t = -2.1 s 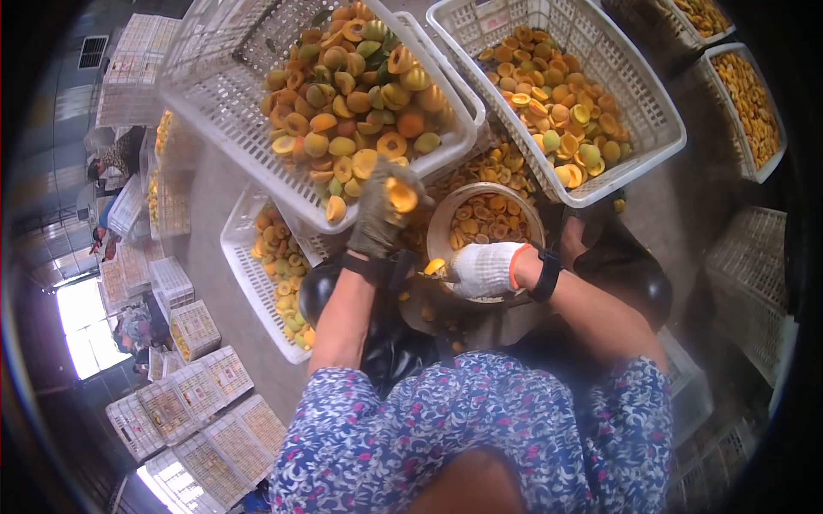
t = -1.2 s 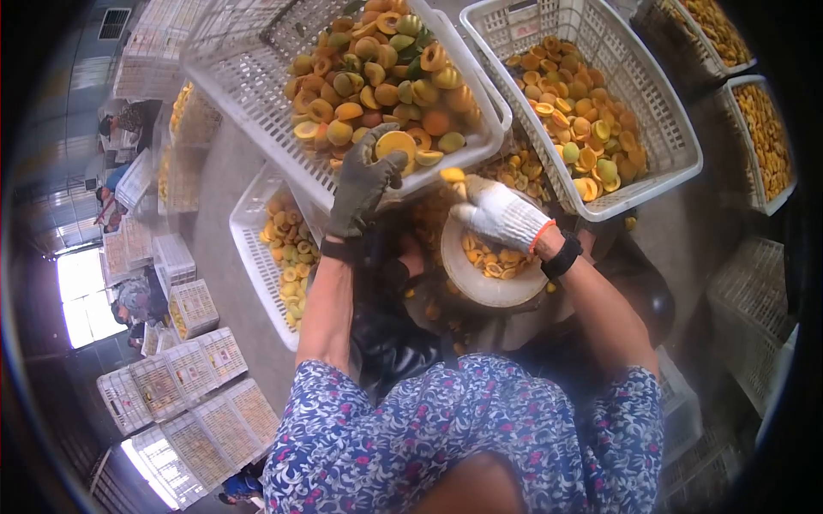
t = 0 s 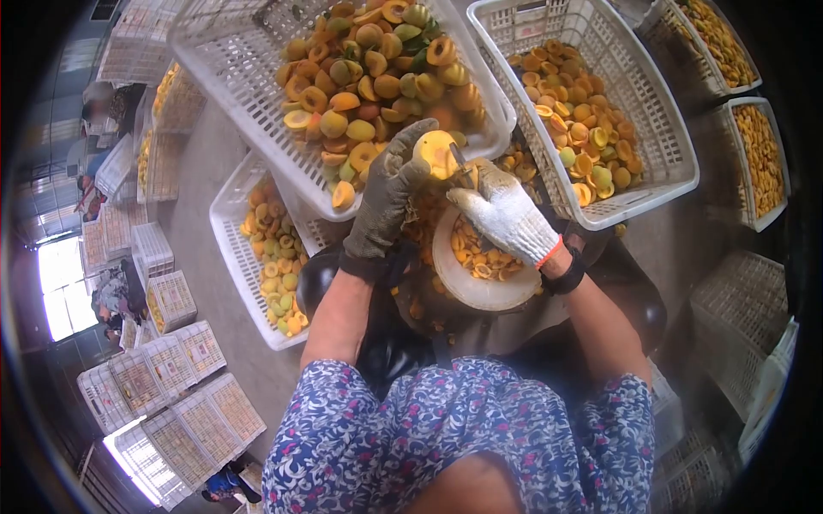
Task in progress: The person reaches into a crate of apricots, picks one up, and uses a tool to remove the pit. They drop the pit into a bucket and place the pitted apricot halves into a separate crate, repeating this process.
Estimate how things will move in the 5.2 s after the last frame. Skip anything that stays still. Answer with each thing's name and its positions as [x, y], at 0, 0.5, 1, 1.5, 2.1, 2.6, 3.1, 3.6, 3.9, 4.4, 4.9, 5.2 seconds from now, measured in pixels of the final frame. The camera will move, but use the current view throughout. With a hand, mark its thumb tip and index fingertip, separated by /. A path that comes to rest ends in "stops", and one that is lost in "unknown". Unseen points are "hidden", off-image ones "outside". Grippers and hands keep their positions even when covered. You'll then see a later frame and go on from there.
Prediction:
metal pitting tool: [459, 159] [465, 166] [463, 155] [461, 161] [462, 156] [460, 160] [457, 173] [448, 200] [450, 203] [442, 190] [453, 255] [466, 182]
apricot half: [436, 154] [443, 160] [430, 154] [448, 144] [450, 147] [451, 145] [451, 159] [450, 183] [449, 191] [436, 175] [381, 161] [432, 168]
left hand: [419, 160]/[432, 129] [463, 200]/[427, 129] [424, 164]/[421, 130] [453, 167]/[433, 124] [441, 150]/[439, 123] [449, 159]/[440, 123] [437, 138]/[453, 126] [444, 151]/[459, 171] [458, 162]/[462, 180] [406, 138]/[432, 150] [348, 137]/[372, 137] [401, 135]/[431, 140]
right hand: [462, 201]/[462, 183] [470, 210]/[456, 193] [462, 190]/[461, 172] [451, 197]/[450, 183] [466, 195]/[473, 188] [460, 192]/[465, 186] [458, 196]/[459, 186] [448, 220]/[457, 215] [452, 227]/[461, 227] [435, 215]/[433, 219] [480, 271]/[475, 256] [470, 211]/[472, 194]

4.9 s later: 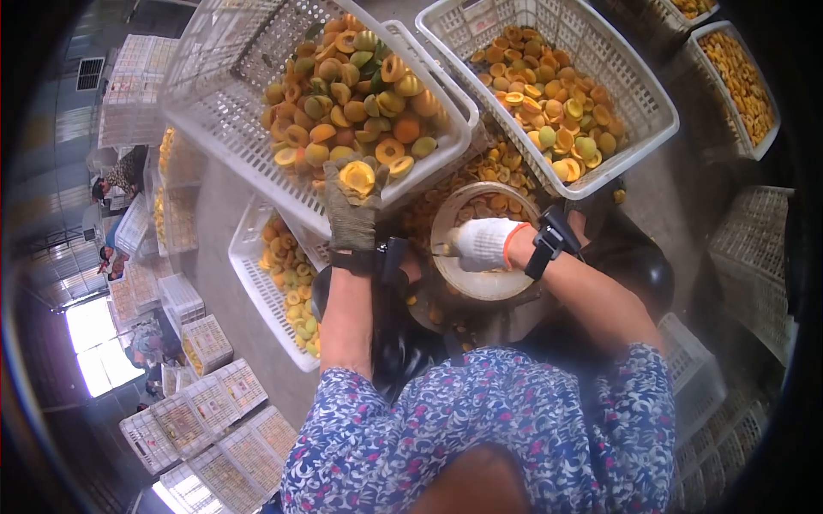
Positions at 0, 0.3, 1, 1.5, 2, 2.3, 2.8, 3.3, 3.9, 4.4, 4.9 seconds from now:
metal pitting tool: [441, 251] [430, 180] [436, 236] [470, 217] [433, 161] [424, 174] [420, 166] [414, 172] [417, 188] [416, 189] [427, 206]
apricot half: [356, 179] [392, 174] [382, 178] hidden hidden hidden hidden hidden hidden hidden hidden
greenish apricot half: hidden hidden hidden hidden [409, 152] [399, 161] [402, 155] [398, 161] [404, 174] [405, 180] [372, 179]
left hand: [325, 164]/[345, 160] [360, 152]/[390, 150] [415, 173]/[393, 161] [413, 173]/[402, 153] [402, 147]/[409, 128] [366, 142]/[406, 133] [373, 145]/[402, 130] [373, 158]/[407, 137] [381, 143]/[413, 157] [381, 140]/[415, 159] [368, 161]/[375, 158]
right hand: [468, 261]/[463, 248] [438, 205]/[440, 189] [456, 240]/[455, 234] [483, 229]/[485, 223] [433, 188]/[435, 166] [434, 204]/[442, 187] [435, 203]/[430, 192] [417, 203]/[423, 204] [425, 214]/[429, 200] [421, 208]/[428, 206] [434, 231]/[439, 229]

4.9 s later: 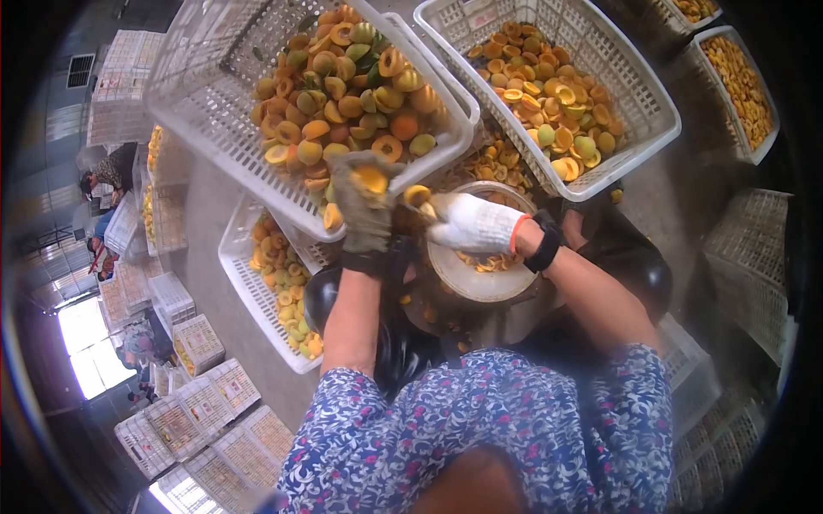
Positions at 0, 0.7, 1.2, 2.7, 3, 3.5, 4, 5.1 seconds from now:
metal pitting tool: [427, 208] [459, 200] [439, 151] [429, 184] [429, 195] [427, 202] [413, 179] [427, 253]
orange apricot half: [387, 148] [398, 152] [420, 146] [419, 174] [424, 183] [425, 186] [405, 168] [345, 175]
left hand: [366, 161]/[373, 157] [402, 157]/[384, 137] [426, 162]/[418, 130] [414, 157]/[429, 159] [421, 181]/[425, 163] [421, 177]/[424, 167] [381, 140]/[417, 150] [340, 158]/[364, 154]
right hand: [435, 234]/[440, 231] [469, 215]/[472, 206] [450, 180]/[457, 172] [429, 202]/[438, 195] [436, 214]/[447, 205] [424, 218]/[438, 224] [419, 201]/[413, 207] [447, 264]/[448, 256]

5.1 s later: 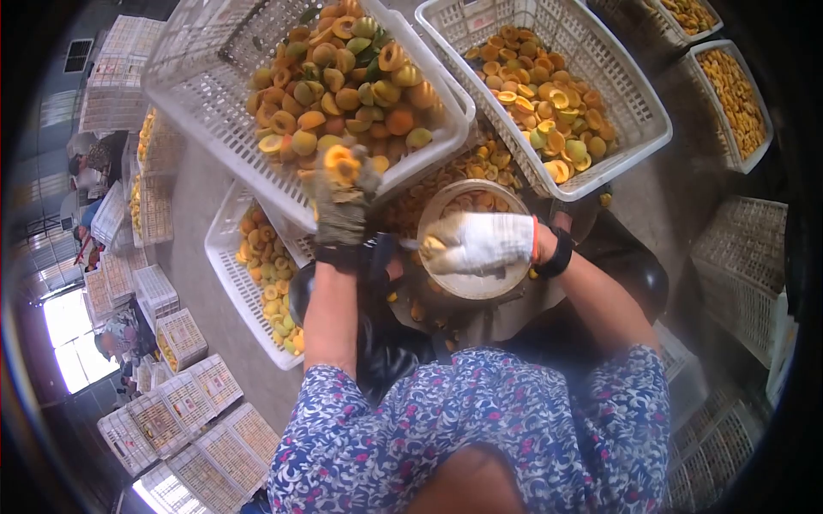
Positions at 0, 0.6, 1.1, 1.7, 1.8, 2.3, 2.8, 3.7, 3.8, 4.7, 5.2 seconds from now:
metal pitting tool: [420, 244] [446, 221] [470, 172] [432, 147] [432, 147] [435, 145] [435, 150] [403, 210] [418, 219] [431, 147] [413, 149]
apricot half: hidden hidden [415, 132] [421, 140] [421, 140] [420, 135] [425, 134] [392, 195] [388, 176] hidden hidden
apricot half: hidden hidden hidden hidden hidden hidden hidden hidden hidden [388, 125] [402, 134]
left hand: [336, 147]/[360, 144] [432, 140]/[429, 127] [420, 144]/[416, 127] [405, 136]/[419, 117] [404, 134]/[420, 117] [408, 142]/[412, 115] [423, 149]/[417, 117] [382, 144]/[405, 177] [355, 144]/[382, 159] [375, 126]/[387, 101] [394, 133]/[400, 108]
right hand: [441, 256]/[441, 249] [466, 241]/[469, 231] [473, 191]/[475, 182] [451, 186]/[439, 170] [445, 183]/[444, 171] [448, 183]/[443, 172] [434, 183]/[431, 181] [419, 211]/[413, 225] [430, 235]/[429, 235] [441, 178]/[438, 163] [422, 185]/[416, 171]

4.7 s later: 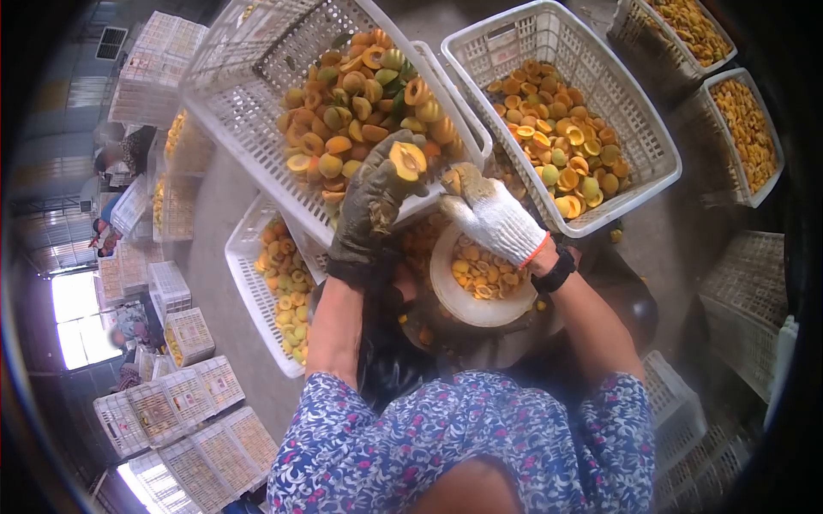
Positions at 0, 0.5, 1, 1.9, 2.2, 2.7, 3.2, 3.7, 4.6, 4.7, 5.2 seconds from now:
metal pitting tool: [446, 182] [429, 184] [431, 191] [418, 221] [448, 253] [452, 236] [469, 156] [427, 172] [436, 187] [434, 189] [430, 206]
apricot half: [408, 161] [420, 169] [422, 177] [402, 213] [363, 192] hidden hidden hidden hidden hidden hidden
greenish apricot half: hidden hidden hidden hidden hidden hidden [418, 146] [407, 155] [426, 175] [421, 179] [421, 196]
left hand: [396, 161]/[409, 137] [413, 168]/[421, 144] [442, 179]/[429, 156] [386, 162]/[412, 198] [340, 172]/[365, 169] [412, 143]/[408, 128] [414, 149]/[406, 141] [389, 155]/[404, 137] [407, 163]/[432, 154] [402, 164]/[429, 159] [400, 162]/[436, 174]
right hand: [453, 212]/[451, 198] [436, 217]/[431, 203] [429, 207]/[432, 206] [419, 230]/[424, 241] [447, 269]/[455, 259] [450, 259]/[453, 246] [451, 176]/[455, 182] [439, 208]/[430, 199] [449, 221]/[434, 204] [443, 223]/[429, 207] [426, 223]/[436, 229]

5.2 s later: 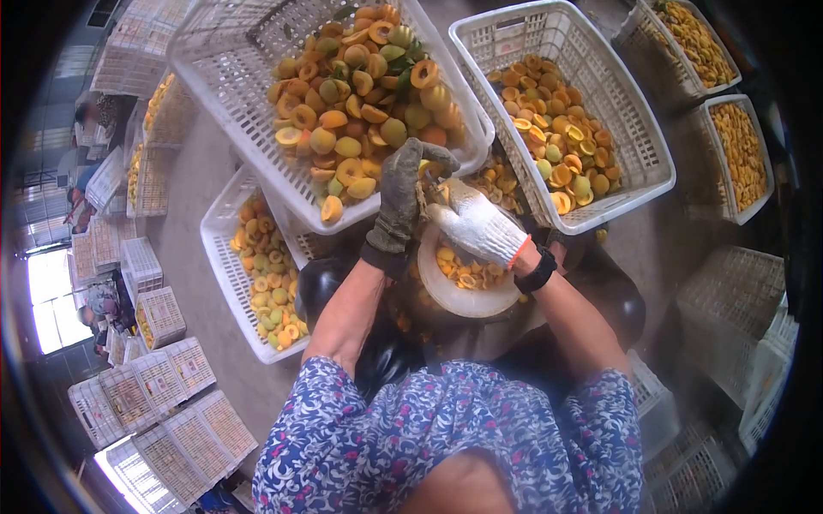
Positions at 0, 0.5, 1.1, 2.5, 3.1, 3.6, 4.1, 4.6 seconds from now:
metal pitting tool: [437, 191] [432, 212] [441, 238] [440, 173] [449, 206] [439, 198] [440, 212] [436, 225]
greenish apricot half: [427, 180] [430, 203] [553, 109] hidden hidden hidden hidden hidden
apricot half: hidden hidden hidden [428, 168] [440, 196] [431, 188] [432, 203] [435, 216]
left hand: [409, 142]/[443, 158] [440, 163]/[458, 184] [413, 128]/[404, 102] [398, 142]/[438, 146] [441, 180]/[450, 183] [412, 149]/[444, 171] [435, 160]/[445, 188] [446, 168]/[455, 195]
right hand: [433, 208]/[440, 215] [433, 231]/[426, 234] [457, 257]/[455, 249] [452, 208]/[446, 197] [455, 225]/[457, 217] [439, 218]/[445, 225] [443, 233]/[449, 231] [435, 237]/[444, 245]

